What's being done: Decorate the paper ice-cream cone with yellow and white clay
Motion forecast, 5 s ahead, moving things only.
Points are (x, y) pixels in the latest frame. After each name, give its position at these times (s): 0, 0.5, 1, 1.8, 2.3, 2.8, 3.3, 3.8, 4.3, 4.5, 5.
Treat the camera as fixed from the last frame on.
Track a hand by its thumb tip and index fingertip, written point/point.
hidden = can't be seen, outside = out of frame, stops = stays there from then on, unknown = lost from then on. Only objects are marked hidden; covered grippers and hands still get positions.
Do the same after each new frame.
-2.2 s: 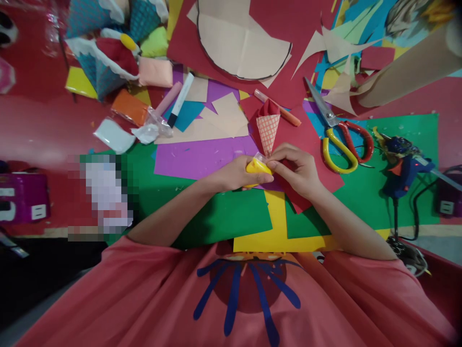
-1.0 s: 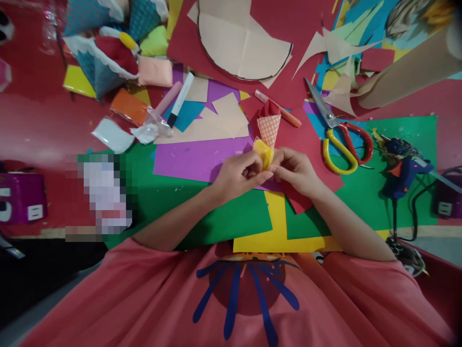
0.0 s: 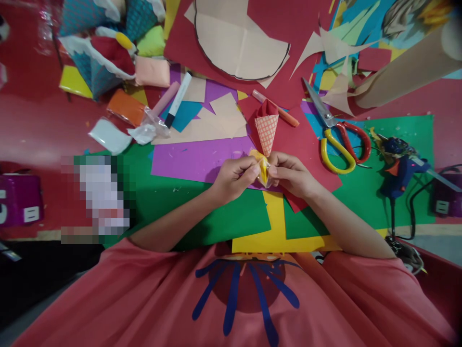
yellow clay packet in clear wrapper: (261, 168) (260, 166) (256, 165) (247, 163) (253, 161) (252, 164) (258, 160) (251, 167) (254, 156) (255, 159) (251, 158)
left hand: (267, 164)/(246, 180) (272, 187)/(271, 148) (271, 183)/(264, 153) (263, 162)/(258, 164) (266, 170)/(257, 152) (265, 163)/(254, 162) (264, 171)/(261, 148) (265, 166)/(265, 163) (266, 164)/(263, 147) (268, 169)/(264, 148) (263, 158)/(258, 160)
right hand: (267, 170)/(272, 175) (268, 165)/(271, 170) (268, 160)/(277, 171) (274, 151)/(277, 164) (271, 159)/(266, 157) (272, 157)/(267, 156) (262, 169)/(264, 143) (265, 164)/(270, 163) (265, 163)/(267, 152) (265, 163)/(272, 157) (263, 169)/(263, 155)

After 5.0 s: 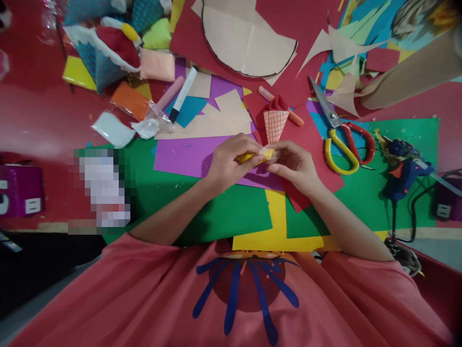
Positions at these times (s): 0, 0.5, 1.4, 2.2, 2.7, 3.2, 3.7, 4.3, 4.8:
yellow clay packet in clear wrapper: (256, 156) (261, 155) (259, 156) (260, 155) (253, 147) (258, 154) (252, 146) (255, 151) (219, 121)
small piece of yellow clay: hidden hidden hidden hidden (297, 135) (310, 130) (322, 126) hidden hidden
left hand: (268, 156)/(262, 158) (269, 161)/(267, 145) (269, 166)/(262, 146) (269, 163)/(262, 149) (263, 153)/(254, 140) (265, 160)/(259, 147) (258, 151)/(257, 129) (263, 157)/(264, 137) (226, 124)/(226, 104)
right hand: (267, 167)/(267, 153) (285, 148)/(280, 144) (269, 165)/(266, 147) (272, 158)/(266, 150) (297, 135)/(290, 130) (272, 161)/(265, 146) (337, 112)/(323, 125) (277, 156)/(263, 150) (322, 113)/(316, 154)

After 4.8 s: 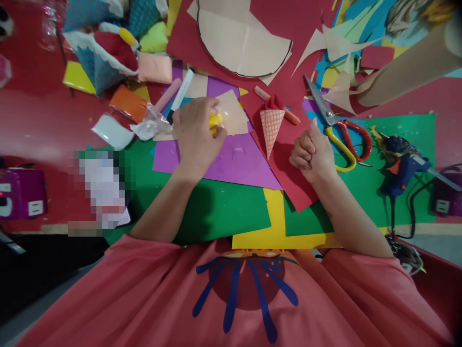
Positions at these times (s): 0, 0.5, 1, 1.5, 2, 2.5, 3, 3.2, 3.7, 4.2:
small piece of yellow clay: hidden (263, 157) (246, 152) (268, 155) (265, 164) (271, 152) (270, 155) (274, 145) (270, 156) (276, 148)
left hand: (223, 124)/(223, 104) (271, 168)/(274, 144) (262, 150)/(262, 154) (265, 151)/(275, 151) (271, 156)/(268, 158) (253, 138)/(264, 149) (269, 152)/(258, 168) (261, 146)/(255, 163) (272, 160)/(265, 169) (261, 147)/(268, 156)
right hand: (317, 111)/(312, 151) (289, 134)/(254, 156) (280, 152)/(269, 143) (266, 162)/(264, 147) (258, 171)/(262, 150) (268, 156)/(268, 156) (269, 157)/(267, 158) (285, 139)/(283, 139) (266, 163)/(265, 154) (281, 149)/(285, 126)

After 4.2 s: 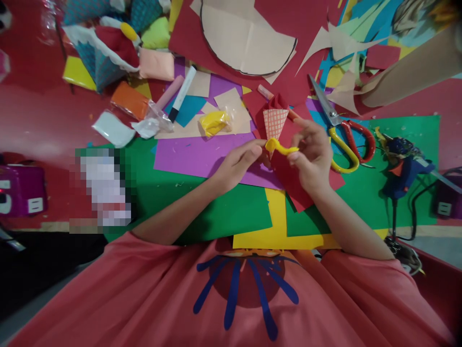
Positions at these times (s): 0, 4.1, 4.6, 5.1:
small piece of yellow clay: (279, 147) hidden hidden (265, 163)
left hand: (264, 147)/(271, 156) (284, 137)/(305, 138) unknown
right hand: (284, 149)/(288, 125) (216, 196)/(206, 144) (214, 187)/(209, 140) (240, 142)/(237, 94)

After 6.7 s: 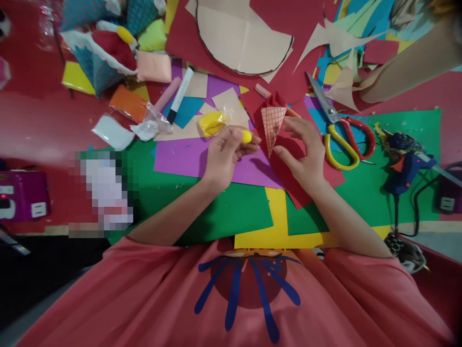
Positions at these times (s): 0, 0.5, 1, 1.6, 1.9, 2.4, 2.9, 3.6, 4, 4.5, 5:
small piece of yellow clay: (246, 137) (250, 135) (247, 129) (251, 134) (251, 135) (253, 137) (253, 139) (255, 141) (255, 142) stops
paper ice-cream cone with red top: (273, 119) (272, 120) (260, 165) (257, 170) stops
left hand: (242, 127)/(249, 137) (246, 123)/(253, 129) (244, 124)/(245, 119) (248, 128)/(252, 128) (249, 129)/(251, 130) (252, 133)/(251, 131) (250, 131)/(252, 129) (251, 134)/(259, 129) (250, 134)/(259, 132) (252, 137)/(261, 133) (250, 134)/(258, 134)
right hand: (272, 151)/(280, 121) (266, 123)/(277, 90) (259, 175)/(259, 145) (255, 183)/(255, 151) (256, 182)/(256, 152) (256, 182)/(256, 151) (254, 185)/(258, 153) (253, 185)/(256, 153) stops

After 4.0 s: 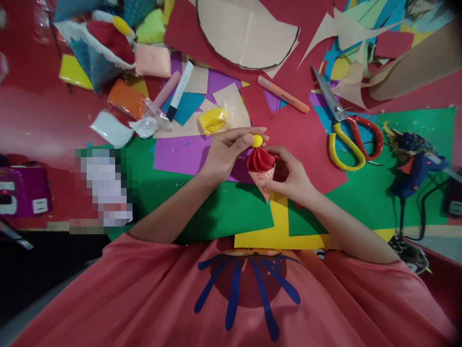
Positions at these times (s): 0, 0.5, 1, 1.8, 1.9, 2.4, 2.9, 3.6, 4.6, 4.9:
small piece of yellow clay: (257, 141) (258, 142) (254, 143) (252, 145) (252, 145) (252, 150) (251, 150) (261, 145) (257, 152) (256, 154)
left hand: (251, 133)/(262, 130) (253, 136)/(263, 131) (251, 132)/(260, 132) (253, 145)/(259, 142) (254, 146)/(260, 142) (251, 137)/(271, 128) (244, 130)/(266, 119) (256, 142)/(263, 132) (256, 137)/(270, 144) (256, 137)/(268, 146)
right hand: (254, 185)/(257, 151) (254, 184)/(258, 152) (255, 186)/(256, 151) (263, 185)/(254, 155) (262, 184)/(254, 154) (254, 191)/(257, 158) (250, 192)/(256, 157) (253, 189)/(258, 153) (252, 196)/(250, 158) (251, 197)/(249, 160)

